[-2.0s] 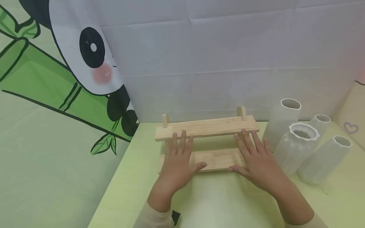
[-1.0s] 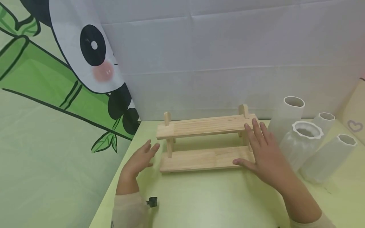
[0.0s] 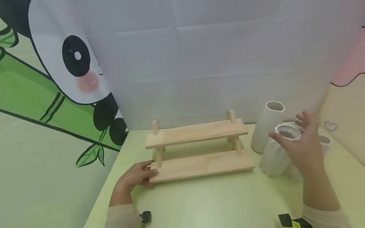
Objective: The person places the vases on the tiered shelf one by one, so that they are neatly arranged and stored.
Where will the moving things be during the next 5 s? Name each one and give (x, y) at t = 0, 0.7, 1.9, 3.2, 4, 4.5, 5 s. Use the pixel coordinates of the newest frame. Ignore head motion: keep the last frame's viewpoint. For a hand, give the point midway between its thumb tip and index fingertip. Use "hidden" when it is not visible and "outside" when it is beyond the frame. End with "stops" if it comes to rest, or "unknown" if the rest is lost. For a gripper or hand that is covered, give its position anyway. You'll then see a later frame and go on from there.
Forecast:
white ribbed vase with scalloped rim: (278, 153) (277, 149) (276, 146) (267, 139) (254, 132) (241, 134) (232, 134)
right hand: (283, 121) (277, 121) (278, 119) (265, 120) (256, 117) (247, 115) (239, 115)

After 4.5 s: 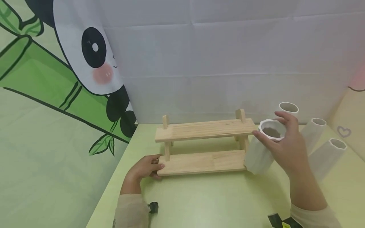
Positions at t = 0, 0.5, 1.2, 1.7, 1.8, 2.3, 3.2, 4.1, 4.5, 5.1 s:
white ribbed vase with scalloped rim: (262, 149) (255, 148) (242, 148) (235, 147) (233, 147) (226, 147) (211, 148) (201, 146) (194, 146) (186, 146)
right hand: (260, 122) (251, 121) (237, 121) (227, 121) (225, 122) (218, 122) (200, 124) (188, 122) (180, 123) (171, 123)

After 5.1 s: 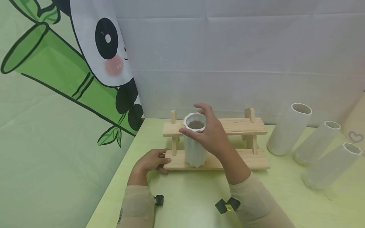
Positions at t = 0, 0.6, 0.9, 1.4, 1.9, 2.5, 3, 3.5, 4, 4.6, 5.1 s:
white ribbed vase with scalloped rim: (195, 142) (187, 142) (184, 143) stops
right hand: (183, 118) (173, 117) (170, 117) (169, 119) (169, 120) (169, 119) (181, 119) (217, 132) (242, 130) (280, 114) (298, 108)

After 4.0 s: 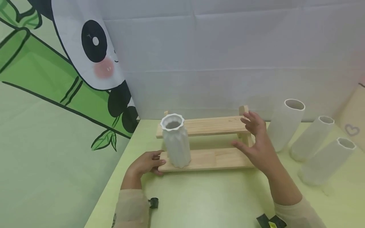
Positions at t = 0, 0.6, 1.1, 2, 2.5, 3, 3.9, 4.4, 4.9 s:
tall smooth white vase: (285, 125) (285, 125) (285, 125) (280, 130) (279, 130) (280, 132) (286, 132) (285, 133) (281, 133)
right hand: (235, 127) (272, 109) (290, 102) (278, 108) (276, 108) (280, 109) (287, 106) (286, 107) (278, 108)

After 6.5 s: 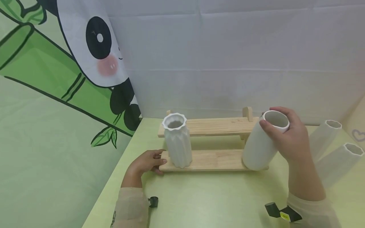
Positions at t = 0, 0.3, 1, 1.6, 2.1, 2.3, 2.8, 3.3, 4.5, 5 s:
tall smooth white vase: (262, 142) (261, 142) (250, 142) (245, 142) (246, 140) (247, 140) (246, 140) (245, 139) (243, 142) (244, 142)
right hand: (260, 116) (258, 116) (245, 116) (238, 116) (242, 114) (242, 114) (242, 114) (241, 114) stops

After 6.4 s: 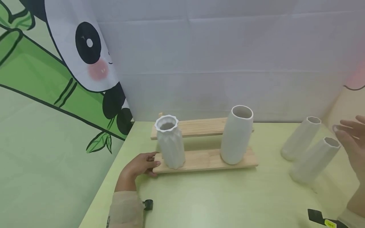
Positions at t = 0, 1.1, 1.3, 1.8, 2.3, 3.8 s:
slender white faceted vase: (315, 161) (314, 156) (312, 155) (305, 156) (292, 154) (264, 162)
right hand: (336, 123) (303, 136) (302, 134) (293, 132) (278, 134) (248, 146)

